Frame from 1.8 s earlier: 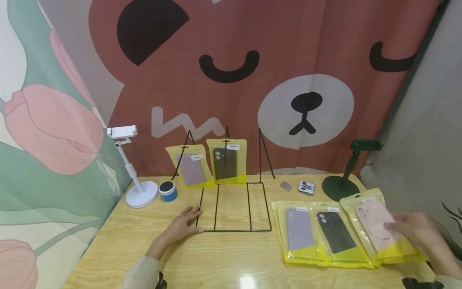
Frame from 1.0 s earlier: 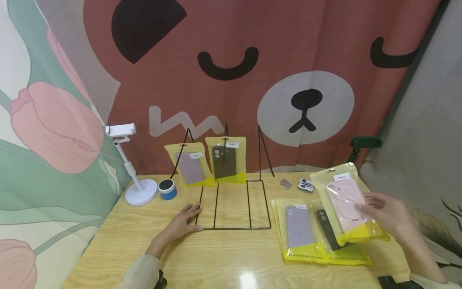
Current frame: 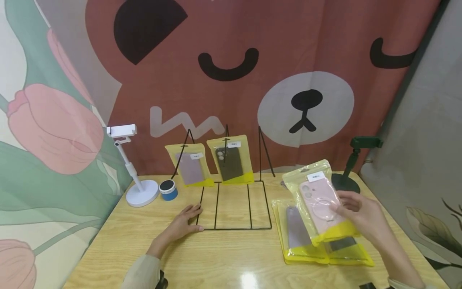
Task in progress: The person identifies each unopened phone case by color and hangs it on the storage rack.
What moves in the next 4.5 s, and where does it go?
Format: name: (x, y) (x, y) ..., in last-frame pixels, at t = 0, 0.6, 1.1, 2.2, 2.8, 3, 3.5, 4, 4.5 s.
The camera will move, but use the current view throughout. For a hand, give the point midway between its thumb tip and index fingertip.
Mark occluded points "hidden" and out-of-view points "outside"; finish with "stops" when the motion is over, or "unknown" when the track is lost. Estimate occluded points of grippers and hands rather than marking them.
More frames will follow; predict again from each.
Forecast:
pink phone case in yellow pouch: (320, 204) (308, 206) (298, 206) (291, 210) (288, 201) (285, 198) (280, 191) (276, 184) (272, 177)
right hand: (335, 200) (323, 202) (313, 202) (308, 205) (304, 199) (301, 196) (295, 189) (290, 183) (288, 176)

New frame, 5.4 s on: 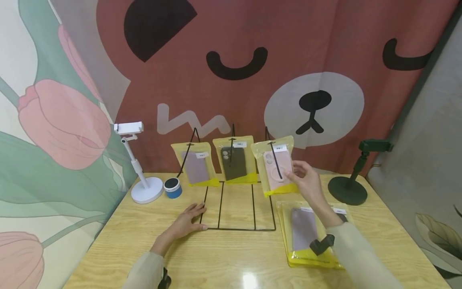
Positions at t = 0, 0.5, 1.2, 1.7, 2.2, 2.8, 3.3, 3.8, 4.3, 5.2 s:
pink phone case in yellow pouch: (276, 166) (275, 163) (272, 160) (267, 158) stops
right hand: (290, 167) (288, 164) (284, 162) (285, 167) (305, 178) (320, 194) (327, 208) (325, 219) (316, 223) (310, 225)

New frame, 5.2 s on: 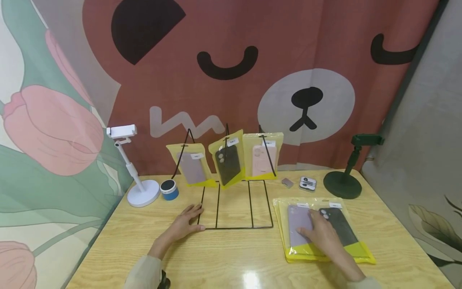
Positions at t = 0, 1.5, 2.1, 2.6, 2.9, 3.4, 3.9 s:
purple phone case in yellow pouch: (302, 229) (303, 228) (308, 230) (313, 232) (309, 232) (285, 225) (261, 216)
right hand: (306, 220) (316, 217) (320, 218) (324, 221) (318, 220) (292, 216) (270, 208)

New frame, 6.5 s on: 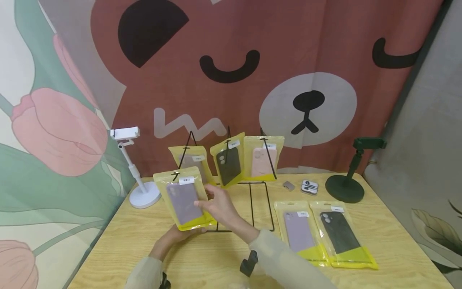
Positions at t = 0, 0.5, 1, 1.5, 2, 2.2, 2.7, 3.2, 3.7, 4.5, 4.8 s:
purple phone case in yellow pouch: (185, 201) (187, 191) (188, 182) (190, 180) stops
right hand: (197, 197) (199, 188) (199, 181) (200, 177) (202, 182) (205, 188) (228, 207) (258, 215) (281, 218) (321, 220) (336, 225)

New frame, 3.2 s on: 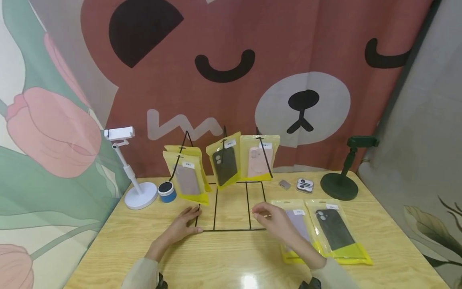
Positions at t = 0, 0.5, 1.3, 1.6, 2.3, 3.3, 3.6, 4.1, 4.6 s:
right hand: (255, 214) (278, 216) (316, 218) (331, 222) (338, 226) (339, 223) (340, 222) (349, 224) (348, 226)

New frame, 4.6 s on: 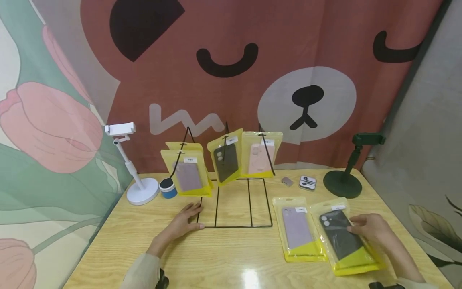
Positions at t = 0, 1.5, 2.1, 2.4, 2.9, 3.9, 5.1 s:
black phone case in yellow pouch: (343, 236) (301, 216) (287, 213) (280, 211) (264, 205) (251, 204) (232, 195)
right hand: (350, 225) (310, 206) (298, 204) (292, 201) (279, 197) (264, 197) (246, 188)

